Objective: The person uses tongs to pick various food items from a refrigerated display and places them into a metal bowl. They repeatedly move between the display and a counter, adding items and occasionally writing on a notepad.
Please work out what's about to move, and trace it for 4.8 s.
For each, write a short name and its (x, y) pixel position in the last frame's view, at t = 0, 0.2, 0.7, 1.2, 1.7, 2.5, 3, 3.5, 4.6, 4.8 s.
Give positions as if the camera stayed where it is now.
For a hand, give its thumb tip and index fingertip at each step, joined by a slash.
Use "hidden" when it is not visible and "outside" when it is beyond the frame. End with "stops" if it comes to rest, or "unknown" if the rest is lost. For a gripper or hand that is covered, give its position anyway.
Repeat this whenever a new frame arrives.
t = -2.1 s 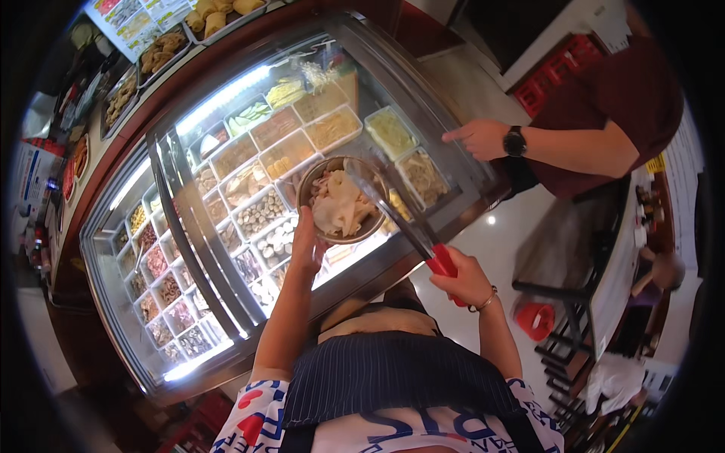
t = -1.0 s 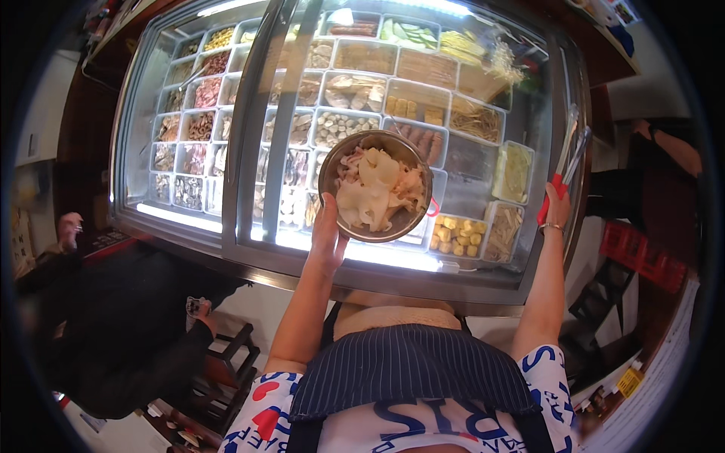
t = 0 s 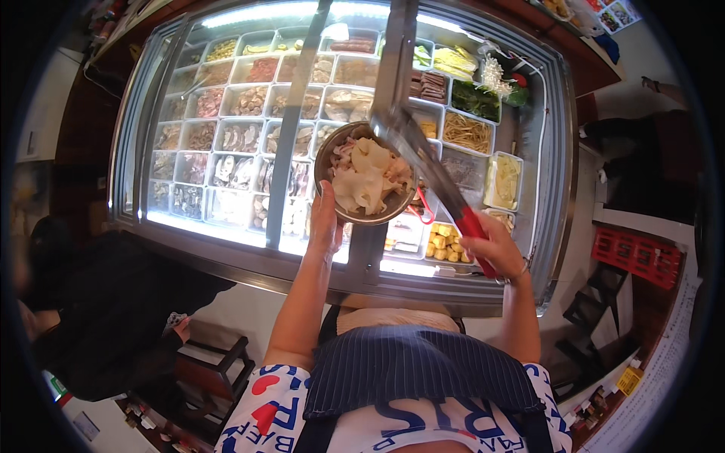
metal bowl with sliced ingredients: (366, 173) (388, 176) (444, 192) (424, 196) (418, 202) (427, 207) (419, 198) (418, 202) (414, 201) (421, 202)
metal tongs with red handles: (437, 187) (455, 215) (465, 252) (499, 260) (470, 257) (481, 247) (504, 258) (500, 254) (507, 257) (492, 243)
yellow food ball: hidden hidden hidden hidden hidden (448, 197) (414, 182) (415, 186) (410, 184) (417, 184)
yellow food ball: hidden hidden hidden hidden hidden (445, 214) (423, 197) (422, 200) (419, 197) (425, 199)
yellow food ball: hidden hidden hidden hidden hidden hidden hidden (472, 223) (402, 221) (406, 222)
yellow food ball: hidden hidden hidden hidden hidden hidden hidden hidden (476, 231) (455, 200)
left hand: (323, 182)/(339, 176) (348, 184)/(356, 175) (407, 198)/(423, 192) (391, 206)/(406, 195) (387, 209)/(397, 201) (402, 206)/(404, 204) (389, 202)/(397, 195) stops
right hand: (462, 242)/(459, 223) (477, 263)/(484, 239) (495, 294)/(502, 280) (525, 305)/(533, 290) (488, 282)/(492, 280) (504, 288)/(510, 276) (528, 290)/(534, 282) (524, 287)/(529, 280) (526, 284)/(530, 277) (519, 285)/(525, 274)

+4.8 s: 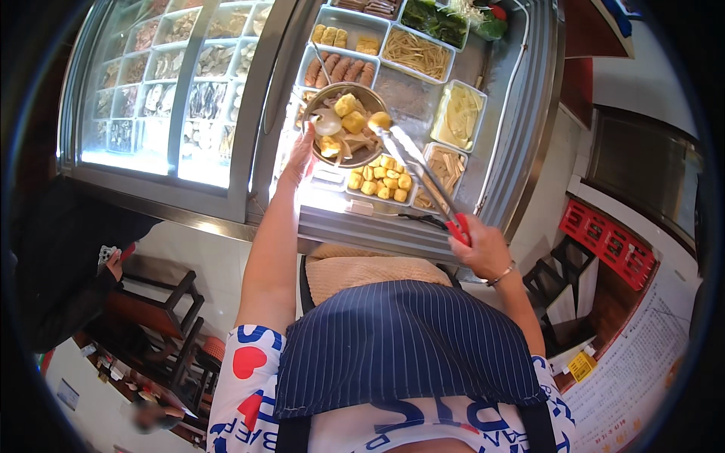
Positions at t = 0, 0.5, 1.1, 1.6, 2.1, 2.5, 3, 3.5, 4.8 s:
metal bowl with sliced ingredients: (348, 125) (348, 121) (324, 140) (327, 139) (327, 135) (327, 134) (327, 136) (308, 162) (214, 344)
metal tongs with red handles: (425, 181) (459, 178) (412, 194) (415, 195) (413, 194) (418, 196) (435, 200) (421, 176) (228, 339)
yellow food ball: (346, 104) (344, 96) (309, 115) (314, 111) (314, 108) (314, 107) (314, 109) (286, 136) (203, 345)
yellow food ball: (353, 121) (353, 116) (324, 133) (329, 130) (328, 127) (329, 126) (329, 128) (309, 152) (209, 342)
yellow food ball: (328, 146) (327, 145) (301, 172) (307, 170) (307, 166) (306, 165) (307, 167) (294, 198) (229, 352)
yellow food ball: (379, 121) (386, 138) (365, 150) (369, 149) (367, 146) (364, 145) (365, 148) (352, 166) (215, 337)
left hand: (309, 122)/(325, 121) (302, 121)/(322, 119) (270, 153)/(296, 140) (275, 150)/(301, 137) (274, 145)/(301, 136) (274, 145)/(301, 135) (274, 147)/(299, 135) (253, 186)/(281, 168) (219, 362)/(217, 345)
right hand: (453, 239)/(465, 228) (457, 233)/(464, 219) (444, 216)/(446, 213) (447, 216)/(448, 215) (445, 212)/(447, 211) (447, 222)/(448, 215) (449, 225)/(455, 221) (429, 201)/(437, 198) (250, 348)/(241, 342)

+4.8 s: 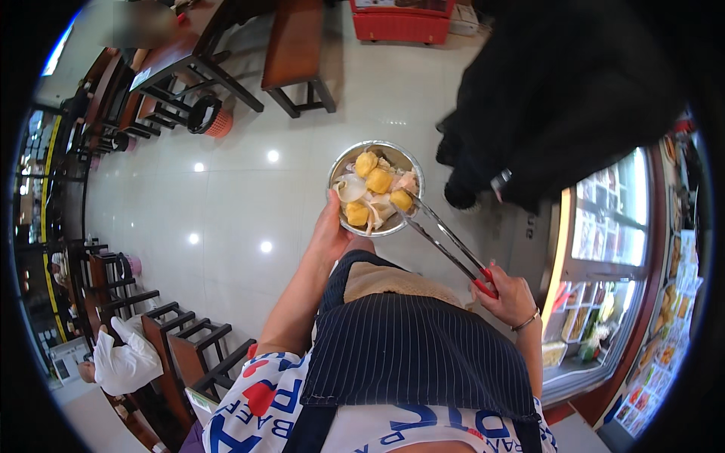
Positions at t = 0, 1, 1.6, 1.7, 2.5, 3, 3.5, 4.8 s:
metal bowl with sliced ingredients: (375, 188) (406, 19) (485, 2) (499, 5) (555, 26) (583, 51) (606, 69) (666, 124)
metal tongs with red handles: (451, 243) (440, 23) (502, 5) (511, 9) (558, 27) (585, 54) (602, 71) (646, 113)
yellow food ball: (366, 164) (404, 1) outside outside (558, 20) (589, 47) (612, 71) (670, 130)
yellow food ball: (379, 180) (410, 10) outside (503, 0) (558, 24) (587, 50) (609, 71) (667, 129)
yellow food ball: (357, 213) (388, 19) outside (487, 0) (545, 19) (573, 41) (597, 59) (660, 118)
yellow food ball: (401, 199) (424, 4) outside (514, 2) (568, 28) (595, 57) (615, 78) (670, 135)
left hand: (330, 188)/(357, 188) (378, 1)/(392, 12) outside outside (545, 9)/(548, 20) (577, 33)/(579, 45) (603, 54)/(603, 65) (667, 117)/(664, 125)
right hand: (479, 291)/(491, 279) (447, 39)/(456, 42) (500, 9)/(509, 17) (509, 12)/(518, 19) (554, 24)/(560, 33) (570, 41)/(574, 49) (583, 48)/(584, 56) (632, 89)/(634, 98)

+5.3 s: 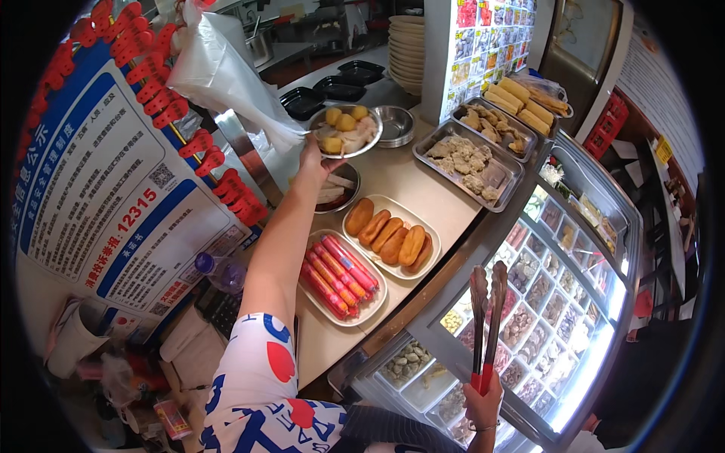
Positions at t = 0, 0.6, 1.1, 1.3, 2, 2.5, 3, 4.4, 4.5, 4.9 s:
metal bowl with sliced ingredients: (344, 131) (319, 140) (303, 151) (303, 151) (303, 151) hidden hidden hidden hidden hidden
metal tongs with red handles: (486, 328) (487, 321) (474, 318) (359, 364) (191, 448) (189, 408) (198, 397) stops
yellow food ball: (333, 116) (309, 129) hidden hidden hidden hidden hidden hidden hidden hidden
yellow food ball: (346, 122) (318, 133) hidden hidden hidden hidden hidden hidden hidden hidden
yellow food ball: (332, 144) (309, 147) hidden hidden hidden hidden hidden hidden hidden hidden
yellow food ball: (359, 112) (328, 127) hidden hidden hidden hidden hidden hidden hidden hidden
pen with coiled cord: (198, 388) (198, 388) (198, 388) (198, 388) (210, 386) (239, 352) (244, 354) (245, 354) (245, 352) (238, 352)
left hand: (311, 131)/(325, 138) (291, 141)/(296, 145) (466, 345)/(458, 317) (386, 401)/(391, 395) (218, 446)/(220, 446) (216, 419)/(218, 418) (222, 410)/(224, 410) stops
right hand: (467, 386)/(478, 372) (466, 373)/(477, 367) (447, 367)/(443, 361) (382, 420)/(374, 404) (216, 386)/(218, 379) (229, 350)/(236, 348) (235, 349)/(241, 349) (239, 347)/(243, 348) (238, 347)/(243, 348) (233, 347)/(238, 348)

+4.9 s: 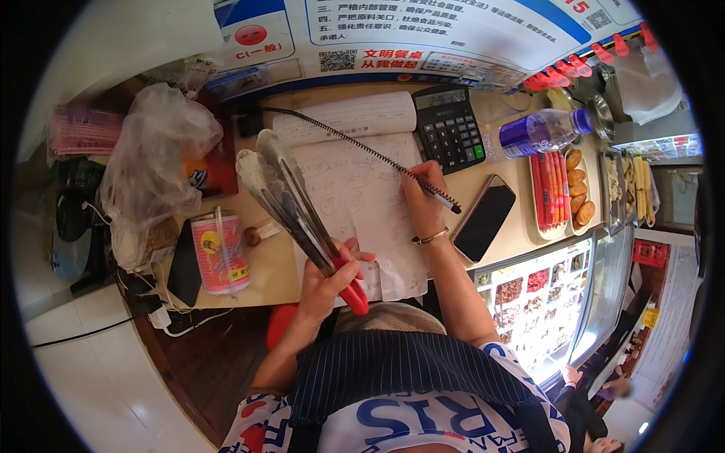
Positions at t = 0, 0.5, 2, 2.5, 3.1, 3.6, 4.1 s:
metal tongs with red handles: (304, 224) (302, 226) (488, 348) (491, 343) (479, 342) (482, 336) (470, 316)
shiny steel bowl: (602, 117) (602, 117) (602, 117) (602, 117) (606, 103) (636, 196) (536, 282)
right hand: (406, 174)/(412, 180) (405, 172)/(413, 171) (466, 371)/(476, 373) (472, 368)/(479, 371) (460, 373)/(470, 373) (473, 367)/(471, 363) (464, 337)/(465, 339)

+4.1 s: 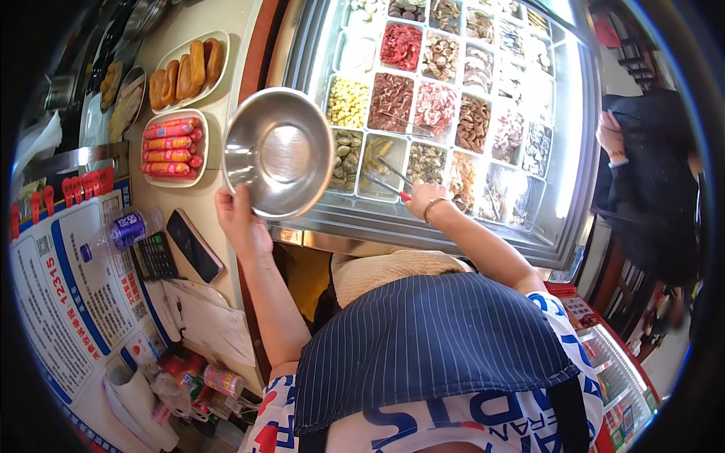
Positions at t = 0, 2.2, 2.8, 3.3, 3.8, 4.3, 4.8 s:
metal tongs with red handles: (389, 181) (398, 184) (418, 174) (409, 162) (410, 167) (410, 172) (407, 179)
shiny steel bowl: (279, 153) (134, 40) (346, 162) stops
small brownish seafood piece: hidden (382, 155) (389, 156) (347, 163) stops
small brownish seafood piece: hidden hidden hidden (379, 147) (385, 148) (355, 160) (354, 157)
small brownish seafood piece: hidden hidden hidden (381, 164) (381, 164) (381, 164) (367, 145)
left hand: (241, 186)/(236, 186) (115, 95)/(102, 85) (326, 174)/(316, 156) (315, 176)/(307, 160) (319, 174)/(310, 160) stops
right hand: (410, 201)/(421, 194) (423, 209)/(435, 198) (438, 205)/(446, 195) (444, 171)/(443, 163) (429, 193)/(437, 185) (431, 200)/(443, 193) (427, 207)/(437, 199)

